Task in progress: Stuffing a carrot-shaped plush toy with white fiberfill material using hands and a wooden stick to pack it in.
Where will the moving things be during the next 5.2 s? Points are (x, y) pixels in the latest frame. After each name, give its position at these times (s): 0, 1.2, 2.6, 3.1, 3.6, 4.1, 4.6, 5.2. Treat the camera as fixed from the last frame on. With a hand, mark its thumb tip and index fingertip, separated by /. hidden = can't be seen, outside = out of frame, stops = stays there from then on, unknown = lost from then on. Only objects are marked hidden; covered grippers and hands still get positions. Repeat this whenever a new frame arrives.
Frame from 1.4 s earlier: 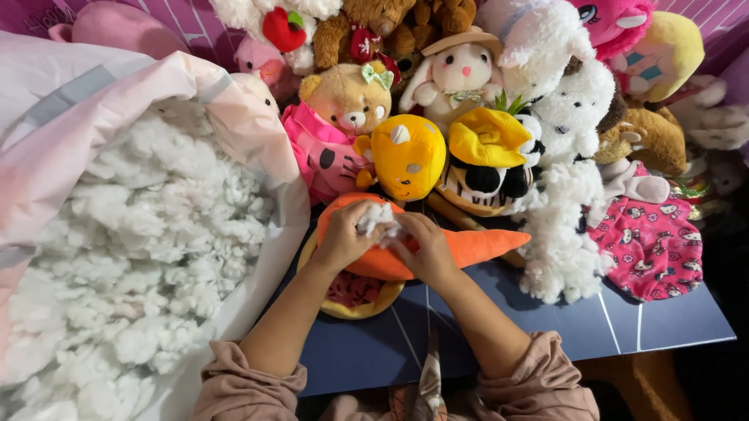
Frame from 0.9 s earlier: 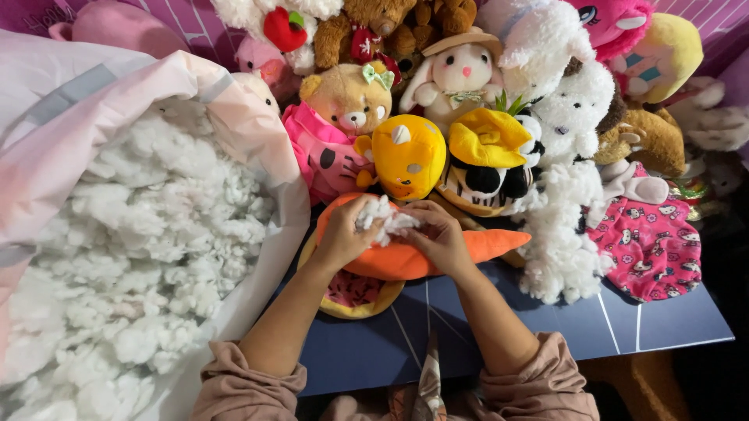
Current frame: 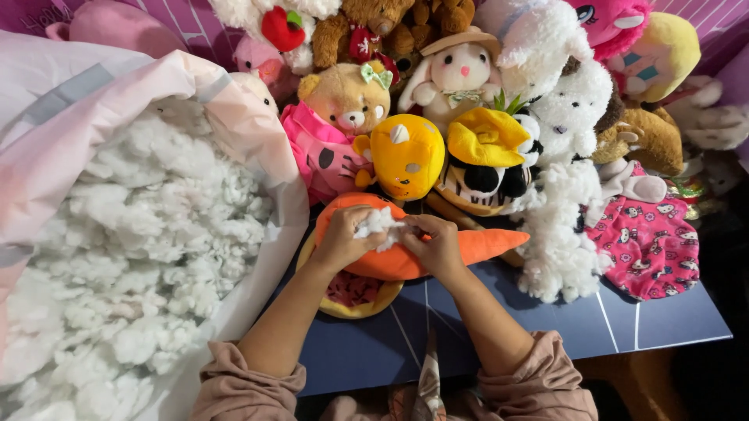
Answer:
white fiberfill clump: (380, 227) (378, 219) (379, 222) (385, 223) (384, 220) (375, 217) (385, 226) (372, 210)
left hand: (385, 232)/(371, 234) (380, 227)/(381, 201) (380, 231)/(384, 205) (382, 228)/(379, 216) (376, 223)/(376, 209) (375, 223)/(374, 211) (383, 234)/(388, 217) (377, 229)/(366, 193)
right hand: (406, 229)/(401, 220) (393, 242)/(394, 241) (394, 236)/(405, 209) (406, 219)/(404, 215) (410, 220)/(408, 212) (394, 242)/(385, 241) (399, 226)/(399, 221) (397, 232)/(396, 230)

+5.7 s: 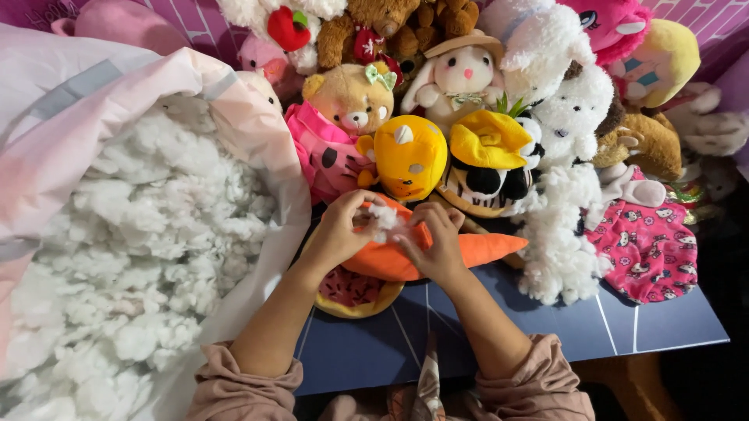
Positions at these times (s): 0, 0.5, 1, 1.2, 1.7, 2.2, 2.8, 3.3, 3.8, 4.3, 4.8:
white fiberfill clump: (383, 221) (396, 225) (385, 219) (394, 221) (393, 226) (381, 228) (383, 214) (387, 216) (382, 225) (372, 245) (382, 245)
left hand: (376, 221)/(384, 204) (379, 210)/(383, 192) (380, 214)/(392, 199) (405, 240)/(403, 206) (376, 219)/(388, 213) (368, 223)/(374, 217) (363, 228)/(362, 219) (374, 218)/(366, 205) (360, 222)/(376, 195) (348, 235)/(364, 230) (372, 261)/(368, 227)
right hand: (392, 240)/(409, 226) (411, 219)/(415, 212) (387, 235)/(392, 225) (400, 228)/(413, 212) (410, 226)/(405, 218) (388, 237)/(392, 237) (405, 237)/(396, 232) (404, 233)/(398, 212) (397, 239)/(395, 225) (384, 253)/(392, 208) (385, 243)/(390, 205)

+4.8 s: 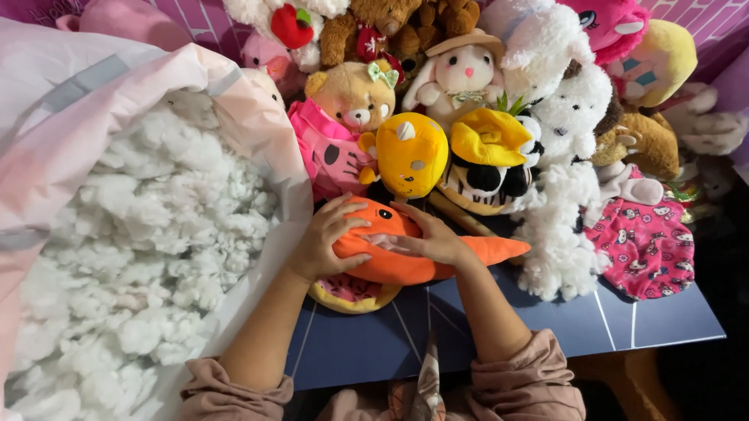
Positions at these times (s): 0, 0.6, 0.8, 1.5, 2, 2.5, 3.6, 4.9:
white fiberfill tuft: hidden hidden hidden hidden hidden hidden (553, 193) (431, 190)
left hand: (374, 258)/(370, 223) (373, 246)/(369, 222) (371, 248)/(368, 218) (373, 247)/(367, 223) (361, 242)/(360, 208) (361, 230)/(356, 223) (358, 234)/(356, 208) (358, 237)/(355, 207)
right hand: (386, 240)/(392, 203) (398, 241)/(397, 200) (403, 248)/(402, 210) (385, 241)/(391, 208) (387, 239)/(389, 209) (395, 239)/(392, 214) (551, 201)/(545, 181) (441, 190)/(448, 173)

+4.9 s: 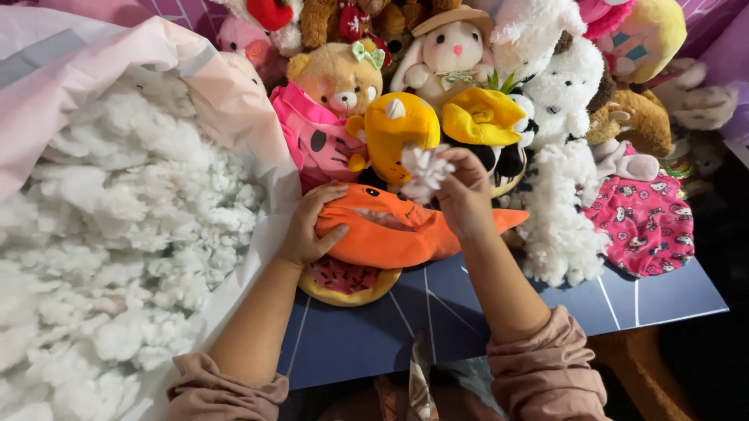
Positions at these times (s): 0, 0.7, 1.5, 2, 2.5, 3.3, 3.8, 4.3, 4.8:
white fiberfill tuft: (425, 172) (372, 222) (369, 229) (376, 218) hidden hidden hidden hidden hidden
left hand: (351, 225)/(345, 194) (347, 224)/(343, 194) (356, 235)/(352, 211) (350, 219)/(345, 198) (354, 225)/(350, 217) (354, 223)/(343, 221) stops
right hand: (434, 172)/(441, 154) (370, 242)/(363, 222) (380, 228)/(382, 187) (377, 221)/(387, 205) (375, 224)/(387, 186) (378, 227)/(379, 194) (390, 216)/(386, 201) (390, 228)/(386, 200) (378, 225)/(384, 201)

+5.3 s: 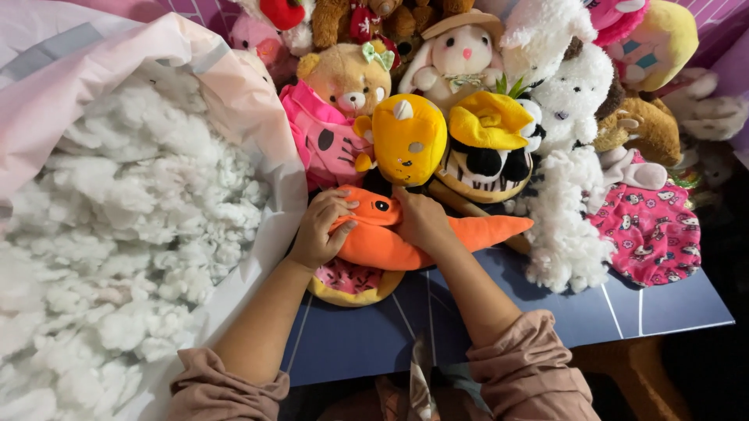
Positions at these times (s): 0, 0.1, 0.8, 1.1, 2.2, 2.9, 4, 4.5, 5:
small white fiberfill tuft: hidden hidden hidden hidden hidden (580, 147) (405, 215) (385, 212) (358, 213)
left hand: (359, 220)/(350, 219) (360, 221)/(351, 219) (359, 220)/(351, 218) (360, 221)/(351, 219) (356, 215)/(348, 214) (355, 215)/(351, 208) (354, 216)/(353, 201) (358, 221)/(357, 195) (359, 223)/(356, 195)
right hand: (391, 229)/(395, 201) (389, 222)/(396, 202) (394, 227)/(394, 202) (396, 231)/(390, 196) (537, 184)/(578, 157) (573, 163)/(595, 158) (406, 218)/(405, 196) (396, 215)/(394, 207) (383, 226)/(356, 204)

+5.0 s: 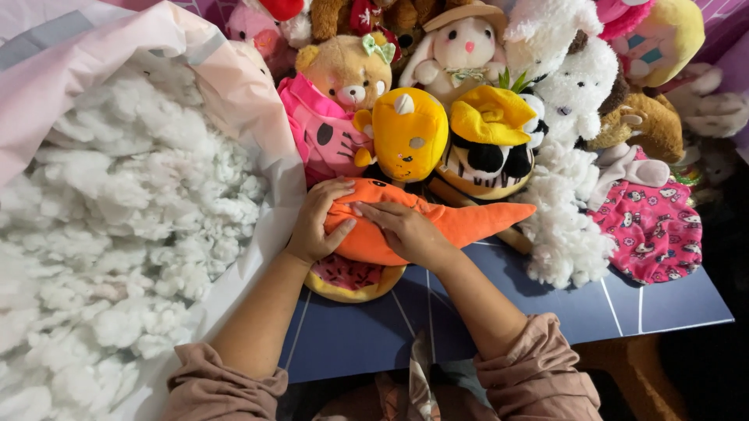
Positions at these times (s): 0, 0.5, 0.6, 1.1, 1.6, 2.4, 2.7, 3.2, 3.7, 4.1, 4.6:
small white fiberfill tuft: (356, 209) (373, 208) (374, 211) (371, 208) (378, 217) (377, 218) (382, 216) hidden hidden hidden hidden
left hand: (357, 219)/(354, 191) (355, 210)/(352, 199) (353, 209)/(351, 201) (353, 209)/(350, 202) (357, 212)/(352, 207) (356, 212)/(349, 205) (356, 213)/(350, 207) (363, 221)/(354, 216) (359, 217)/(347, 210) stops
right hand: (382, 223)/(354, 201) (394, 215)/(379, 205) (391, 218)/(391, 206) (394, 205)/(394, 193) (398, 223)/(401, 207) (402, 215)/(395, 196) (388, 213)/(387, 184) (392, 223)/(393, 200) (394, 221)/(386, 192) (393, 223)/(391, 197) (380, 218)/(377, 182)

